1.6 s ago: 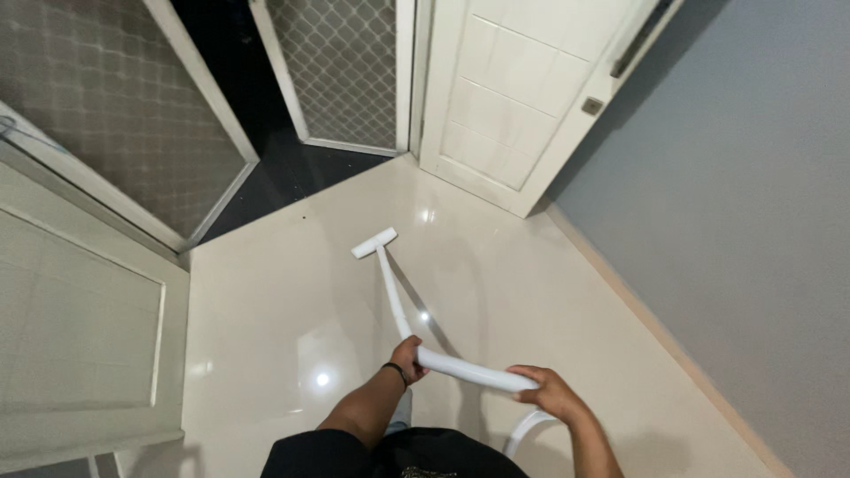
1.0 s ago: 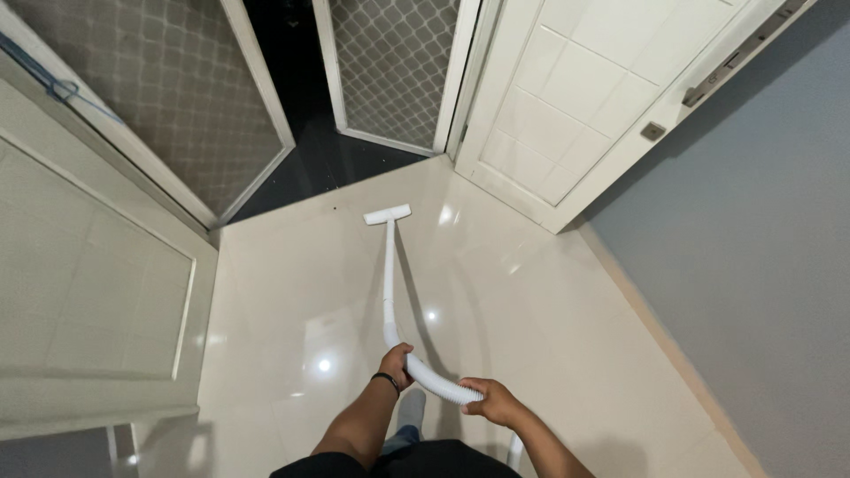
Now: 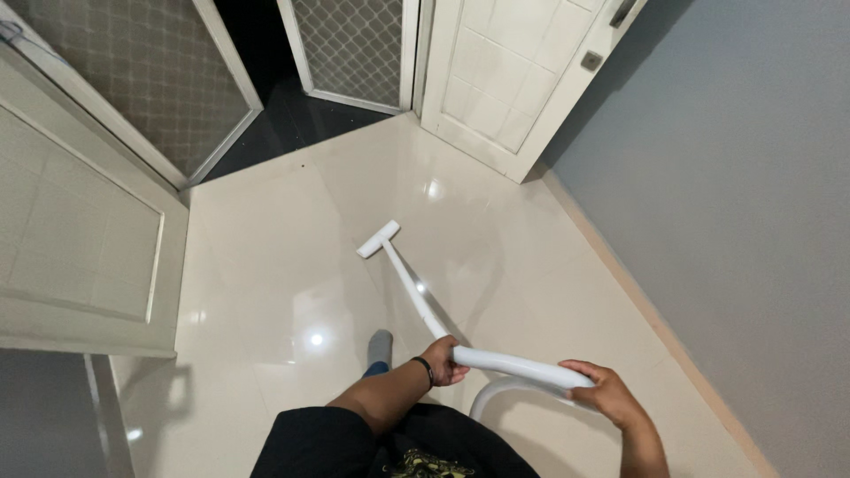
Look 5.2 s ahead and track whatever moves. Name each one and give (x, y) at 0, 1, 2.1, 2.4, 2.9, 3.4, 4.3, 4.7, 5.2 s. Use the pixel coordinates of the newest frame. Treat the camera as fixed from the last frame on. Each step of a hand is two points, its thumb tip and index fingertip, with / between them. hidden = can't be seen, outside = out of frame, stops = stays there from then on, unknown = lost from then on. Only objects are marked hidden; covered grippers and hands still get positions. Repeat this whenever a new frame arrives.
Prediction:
white vacuum wand with floor head: (408, 283) (309, 205) (406, 263) (368, 244) (295, 203) (275, 193) (358, 255) (301, 227) (240, 197)
white ribbed vacuum hose: (537, 370) (384, 285) (541, 306) (484, 285) (389, 260) (363, 265) (494, 271) (423, 258) (352, 248)
left hand: (459, 339)/(469, 355) (352, 261)/(360, 269) (460, 307)/(469, 319) (411, 281)/(417, 288) (324, 243)/(330, 252) (323, 243)/(329, 251) (421, 287)/(428, 296) (355, 254)/(365, 261) (311, 231)/(320, 239)
right hand: (569, 395)/(561, 366) (386, 294)/(384, 275) (579, 312)/(570, 293) (519, 288)/(512, 272) (408, 262)/(402, 247) (364, 268)/(360, 259) (525, 268)/(515, 256) (451, 261)/(442, 248) (357, 251)/(353, 241)

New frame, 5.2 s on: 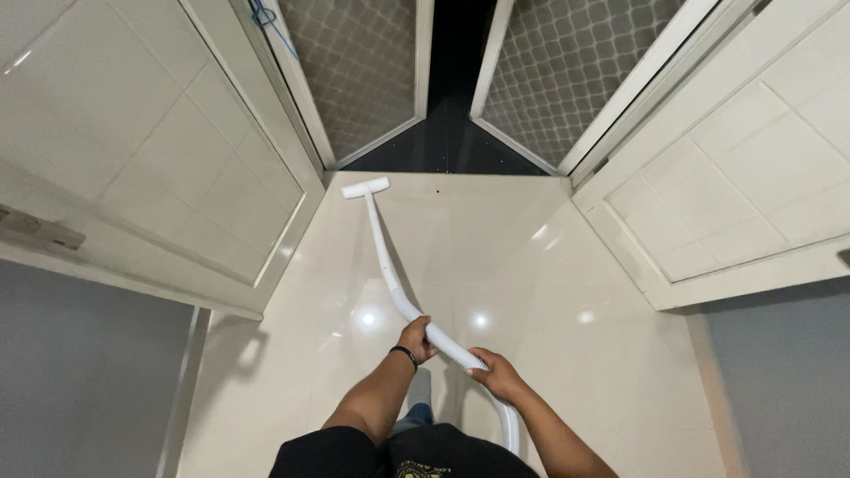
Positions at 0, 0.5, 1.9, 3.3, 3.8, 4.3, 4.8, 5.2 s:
white vacuum wand with floor head: (381, 248) (387, 265) (361, 269) (401, 348) (382, 332) (342, 305) (386, 375) (408, 404)
white ribbed vacuum hose: (462, 356) (455, 386) (452, 383) outside (500, 456) (414, 432) outside outside
left hand: (429, 313)/(433, 320) (427, 331)/(432, 338) (397, 325)/(404, 333) (446, 404)/(448, 414) (419, 389)/(425, 394) (377, 378)/(382, 382) (416, 439)/(419, 445) (454, 470)/(454, 475)
right hand: (469, 372)/(467, 353) (460, 407)/(457, 387) (459, 407)/(462, 385) outside outside/(534, 471) (417, 464)/(418, 432) outside outside

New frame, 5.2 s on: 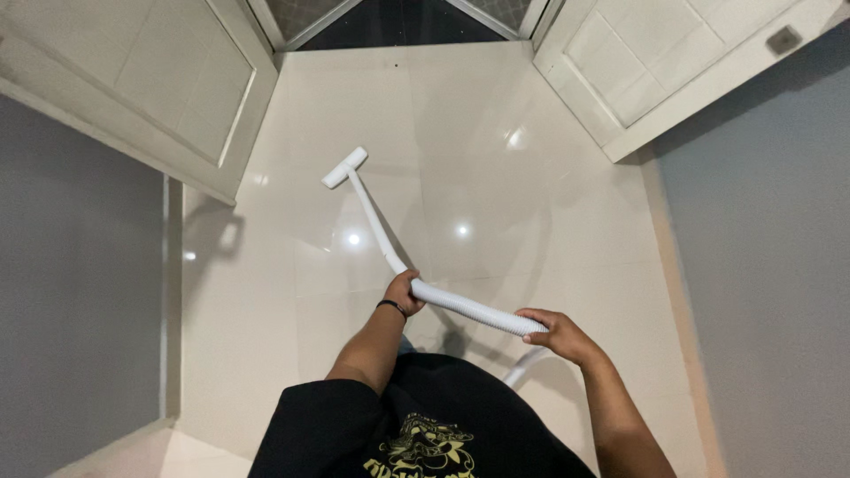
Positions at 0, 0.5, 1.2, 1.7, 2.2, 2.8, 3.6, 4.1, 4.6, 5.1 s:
white vacuum wand with floor head: (371, 215) (320, 186) (315, 204) (344, 281) (364, 321) (269, 251) (301, 279) (304, 277) (302, 246) (319, 250)
white ribbed vacuum hose: (486, 315) (401, 290) (395, 328) (446, 397) (509, 420) (390, 350) (449, 419) (449, 437) (419, 364) (416, 340)
left hand: (418, 266)/(419, 272) (344, 234)/(348, 241) (347, 269)/(352, 273) (383, 341)/(385, 350) (436, 378)/(446, 405) (358, 318)/(370, 323) (392, 348)/(392, 353) (401, 357)/(403, 363) (388, 333)/(390, 340) (372, 304)/(378, 307)
right hand: (523, 340)/(516, 315) (426, 312)/(424, 290) (416, 354)/(413, 332) (475, 435)/(468, 408) (547, 463)/(544, 435) (397, 377)/(401, 358) (475, 465)/(472, 436) outside/(455, 440) (423, 384)/(422, 356) (413, 348)/(419, 331)

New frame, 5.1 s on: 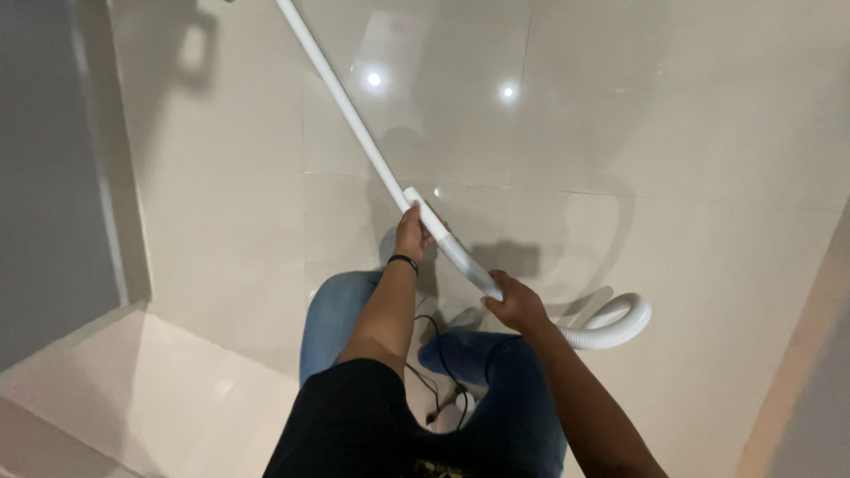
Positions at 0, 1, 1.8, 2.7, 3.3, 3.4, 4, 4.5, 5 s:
white vacuum wand with floor head: (341, 101) (361, 100) (363, 111) (368, 128) (355, 123) (353, 122) (326, 112) (314, 101) (316, 95)
white ribbed vacuum hose: (483, 280) (521, 295) (558, 383) (515, 430) (509, 455) (508, 453) (488, 466) (467, 423) (470, 421)
left hand: (418, 207)/(426, 212) (422, 171)/(425, 183) (427, 198)/(438, 209) (448, 234)/(448, 245) (429, 223)/(431, 238) (430, 224)/(428, 242) (404, 231)/(407, 238) (406, 229)/(404, 234) (406, 215)/(402, 225)
right hand: (483, 300)/(494, 271) (524, 316)/(531, 289) (569, 443)/(585, 393) (447, 349)/(476, 342) (425, 352)/(433, 366) (415, 360)/(431, 364) (396, 361)/(404, 358) (397, 341)/(411, 334) (394, 333)/(411, 331)

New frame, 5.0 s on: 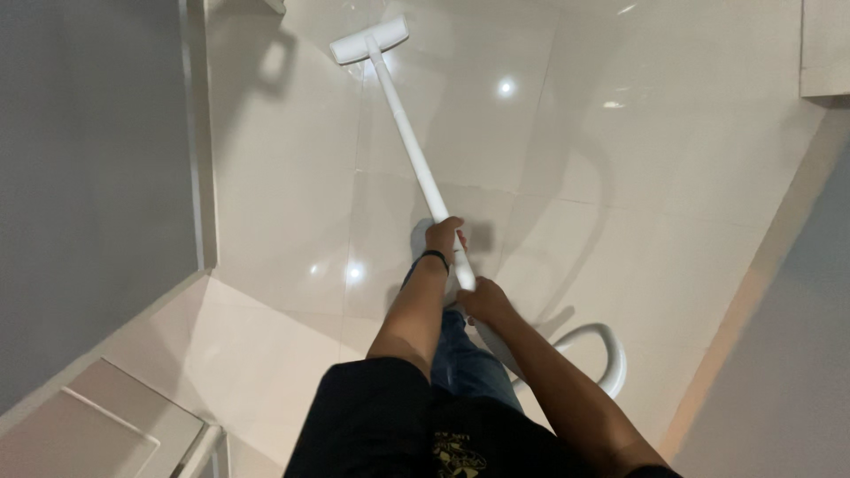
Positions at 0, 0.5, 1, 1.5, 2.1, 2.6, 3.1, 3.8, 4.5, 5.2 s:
white vacuum wand with floor head: (406, 131) (407, 122) (444, 212) (475, 259) (396, 176) (398, 193) (431, 301) (325, 251) (330, 276) (447, 389)
white ribbed vacuum hose: (502, 352) (514, 322) (559, 409) (603, 440) (505, 337) (490, 360) (572, 436) (470, 385) (463, 409) outside
left hand: (462, 219)/(457, 225) (463, 228)/(465, 228) (478, 274)/(480, 276) (508, 311)/(516, 314) (436, 242)/(443, 244) (415, 250)/(423, 258) (480, 341)/(483, 342) (389, 297)/(399, 293) (396, 328)/(400, 324) (520, 425)/(518, 419)
right hand: (459, 296)/(467, 296) (486, 300)/(484, 286) (592, 476)/(585, 444) outside (528, 394)/(533, 365) (530, 430)/(525, 391) outside/(620, 477) (484, 450)/(500, 419) (483, 476)/(492, 443) outside

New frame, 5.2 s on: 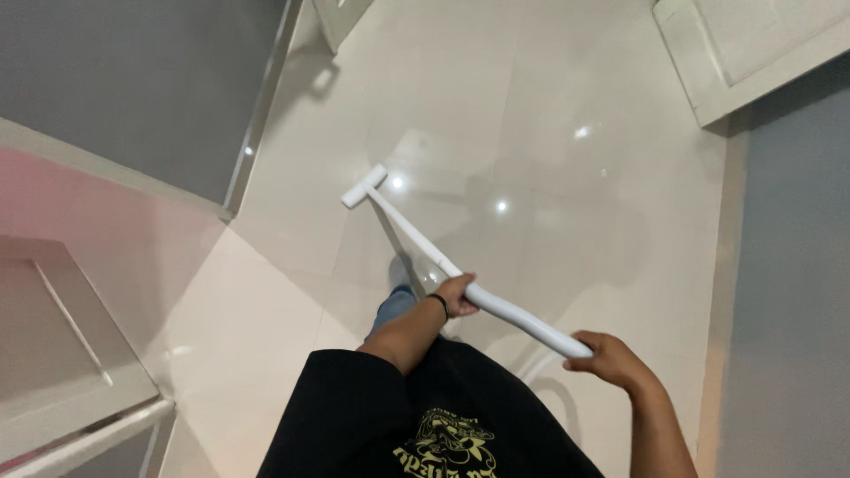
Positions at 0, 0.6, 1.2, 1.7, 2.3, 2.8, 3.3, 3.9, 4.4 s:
white vacuum wand with floor head: (409, 230) (347, 183) (327, 159) (363, 206) (365, 204) (321, 158) (341, 201) (378, 242) (325, 177)
white ribbed vacuum hose: (537, 327) (442, 284) (405, 255) (446, 298) (476, 309) (438, 272) (436, 303) (484, 361) (413, 292)
left hand: (475, 270)/(477, 283) (401, 228)/(405, 236) (365, 197)/(374, 205) (398, 239)/(409, 245) (399, 239)/(411, 245) (349, 199)/(362, 208) (381, 242)/(398, 249) (427, 285)/(434, 295) (359, 218)/(368, 226)
right hand: (565, 366)/(566, 351) (453, 312)/(460, 299) (415, 276)/(425, 258) (467, 319)/(467, 298) outside (311, 348)/(286, 327) (385, 286)/(378, 269) (498, 405)/(507, 382) (419, 321)/(429, 301)

